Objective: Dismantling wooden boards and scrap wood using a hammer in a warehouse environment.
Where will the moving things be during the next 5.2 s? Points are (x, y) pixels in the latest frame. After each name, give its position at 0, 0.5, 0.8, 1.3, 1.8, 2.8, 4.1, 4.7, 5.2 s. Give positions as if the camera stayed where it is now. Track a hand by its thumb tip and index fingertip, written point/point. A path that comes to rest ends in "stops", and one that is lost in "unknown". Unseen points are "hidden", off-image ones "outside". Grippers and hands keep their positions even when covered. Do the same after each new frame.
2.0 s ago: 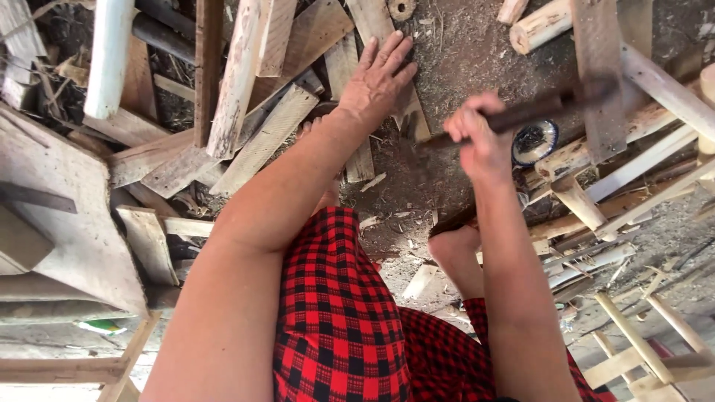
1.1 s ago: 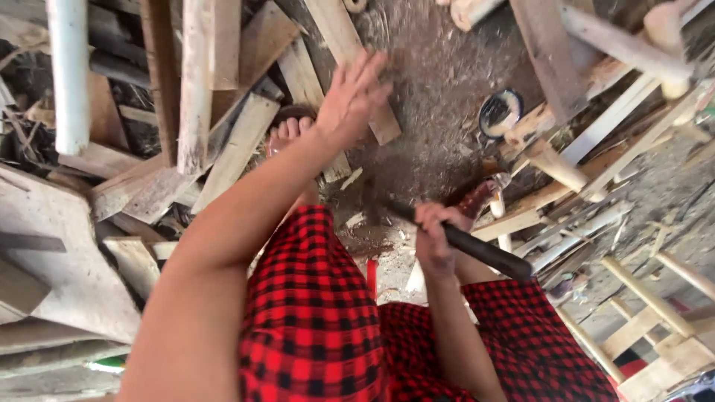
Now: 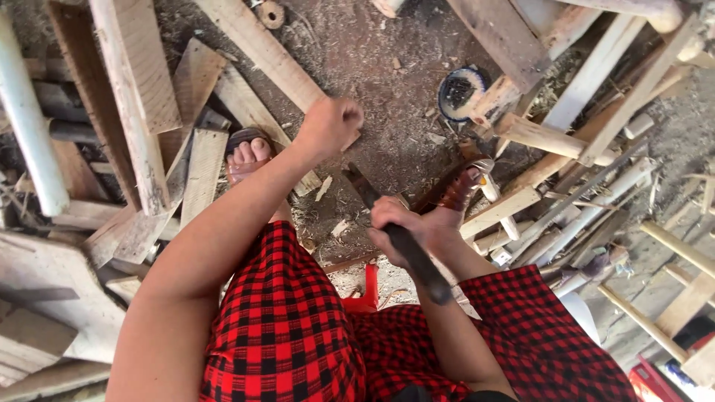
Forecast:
claw hammer with black handle: (394, 231) (375, 231) (365, 233) (362, 231) (442, 242) (298, 52) (278, 113) (321, 131) (393, 178)
long pale wooden plank: (274, 61) (274, 61) (274, 61) (288, 48) (311, 92) (341, 138) (340, 138) (326, 128) (326, 128)
left hand: (369, 124)/(368, 125) (321, 81)/(316, 71) (298, 70)/(279, 81) (303, 76)/(317, 36) (343, 132)/(357, 117) (331, 181)/(357, 164) (326, 175)/(349, 156) (289, 135)/(286, 122) (307, 116)/(314, 97)
right hand: (369, 230)/(376, 230) (352, 225)/(357, 226) (343, 227)/(350, 229) (339, 232)/(344, 230) (425, 232)/(436, 231) (258, 57)/(267, 57) (257, 96)/(267, 99) (303, 159)/(325, 175) (421, 207)/(433, 214)

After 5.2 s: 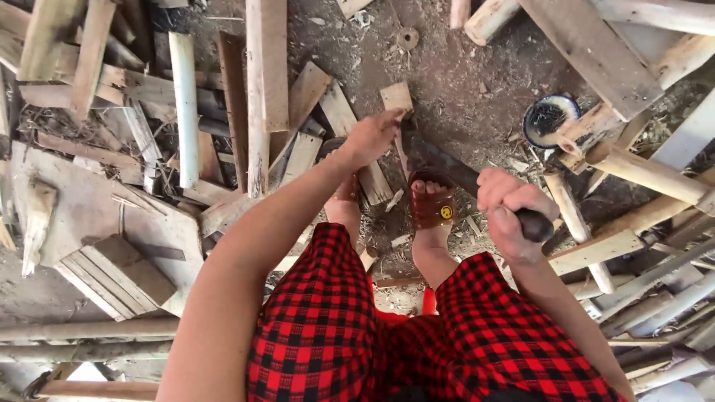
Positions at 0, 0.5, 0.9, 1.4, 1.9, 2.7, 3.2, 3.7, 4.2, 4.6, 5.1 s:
claw hammer with black handle: (467, 179) (461, 189) (458, 189) (471, 194) (455, 189) (483, 216) (502, 214) (479, 151) (477, 154) (463, 169) (434, 170)
short brown board with nails: (297, 106) (297, 106) (297, 106) (297, 106) (299, 109) (337, 136) (347, 145) (369, 174) (372, 149) (348, 148) (350, 154)
left hand: (391, 127)/(401, 112) (394, 131)/(396, 132) (441, 115)/(445, 110) (304, 89)/(309, 81) (318, 129)/(299, 95) (340, 137)/(359, 125) (358, 148)/(369, 135) (378, 179)/(389, 159) (378, 164)/(385, 134) (363, 167)/(354, 119) (366, 174)/(361, 125)
right hand: (493, 209)/(506, 221) (478, 237)/(486, 247) (433, 234)/(443, 244) (448, 239)/(452, 238) (441, 231)/(447, 215) (469, 190)/(457, 193) (470, 199)/(463, 155) (471, 167)/(475, 137) (464, 163)/(462, 132) (444, 178)/(449, 159) (417, 174)/(422, 136)

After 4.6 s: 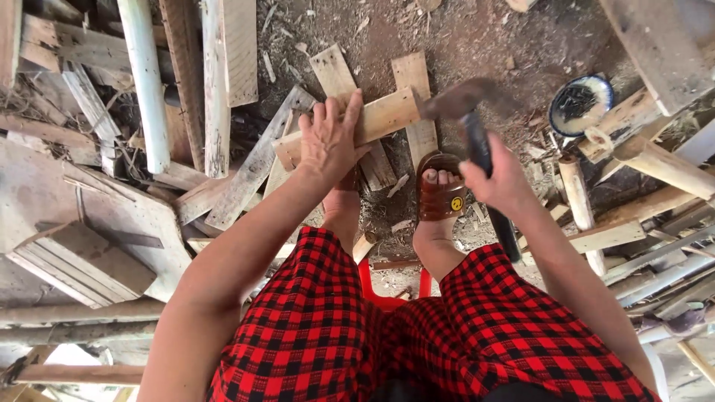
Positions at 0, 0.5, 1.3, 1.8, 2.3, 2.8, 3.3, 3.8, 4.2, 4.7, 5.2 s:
claw hammer with black handle: (483, 162) (451, 163) (439, 168) (474, 158) (484, 153) (489, 152) (479, 154) (522, 175) (506, 156) (468, 151) (457, 154)
short brown board with nails: (349, 130) (344, 134) (344, 134) (346, 136) (350, 139) (350, 134) (345, 136) (346, 148) (399, 140) (408, 137) (407, 141)
left hand: (366, 152)/(356, 96) (366, 158)/(363, 102) (366, 155)/(365, 102) (367, 157)/(367, 102) (374, 161)/(369, 116) (373, 153)/(366, 113) (364, 157)/(364, 114) (362, 139)/(363, 147) (400, 139)/(408, 134) (405, 139)/(396, 136) (409, 140)/(399, 143)
right hand: (461, 171)/(466, 149) (431, 167)/(439, 123) (420, 178)/(423, 136) (451, 162)/(464, 119) (463, 164)/(467, 113) (466, 167)/(471, 126) (460, 159)/(459, 98) (520, 152)/(498, 134) (485, 120)/(494, 83) (435, 114)/(442, 86) (420, 118)/(427, 78)

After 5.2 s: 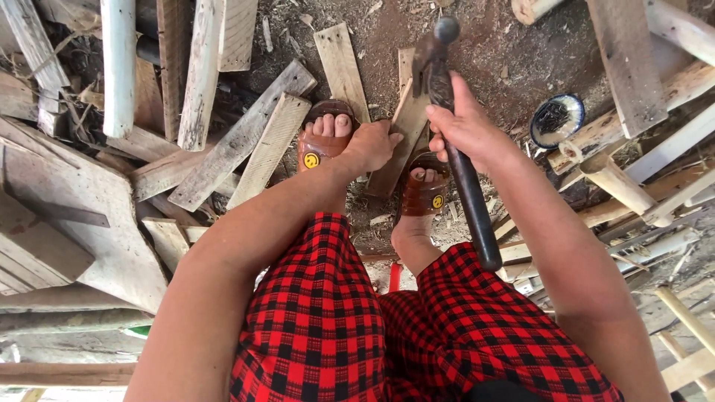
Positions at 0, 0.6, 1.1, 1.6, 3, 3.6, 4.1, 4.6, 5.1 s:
claw hammer with black handle: (458, 151) (426, 159) (505, 46) (487, 74) (470, 208) (489, 231) (480, 240) (548, 193) (524, 113)
short brown board with nails: (400, 134) (406, 134) (404, 136) (408, 134) (413, 128) (405, 128) (405, 128) (403, 127) (406, 139)
left hand: (400, 133)/(387, 135) (406, 133)/(394, 131) (400, 135)/(389, 135) (401, 135)/(391, 137) (407, 132)/(390, 137) (415, 135)/(420, 135) (505, 136)/(518, 129) (390, 140)/(386, 120) (419, 125)/(404, 96)
right hand: (428, 110)/(437, 72) (431, 162)/(419, 150) (460, 42)/(483, 62) (445, 65)/(462, 64) (433, 190)/(441, 199) (450, 228)/(459, 230) (448, 223)/(445, 227) (494, 170)/(499, 178) (479, 100)/(489, 102)

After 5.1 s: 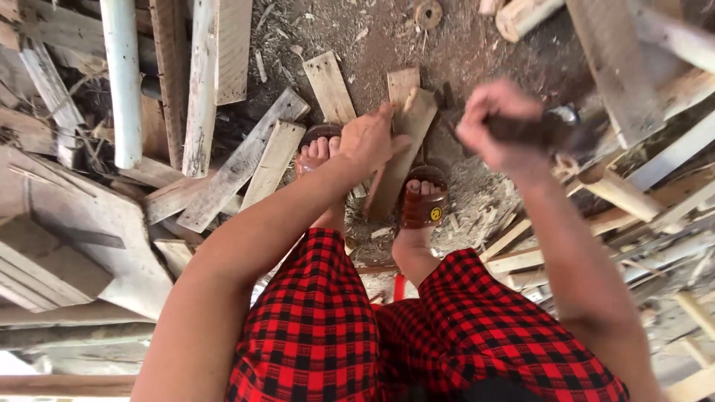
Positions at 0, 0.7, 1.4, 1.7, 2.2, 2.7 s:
claw hammer with black handle: (508, 128) (409, 191) (480, 150) (477, 167) (468, 171) (495, 166)
short brown board with nails: (400, 154) (398, 154) (401, 85) (391, 90) (379, 96) (394, 103)
left hand: (411, 140)/(396, 112) (404, 138)/(394, 105) (402, 122)/(402, 33) (397, 119)/(401, 41) (387, 124)/(390, 51) (390, 129)/(405, 62)
right hand: (463, 117)/(472, 119) (425, 183)/(406, 183) (458, 181)/(469, 170) (467, 173)/(478, 185) (470, 175)/(489, 185) (474, 182)/(483, 179)

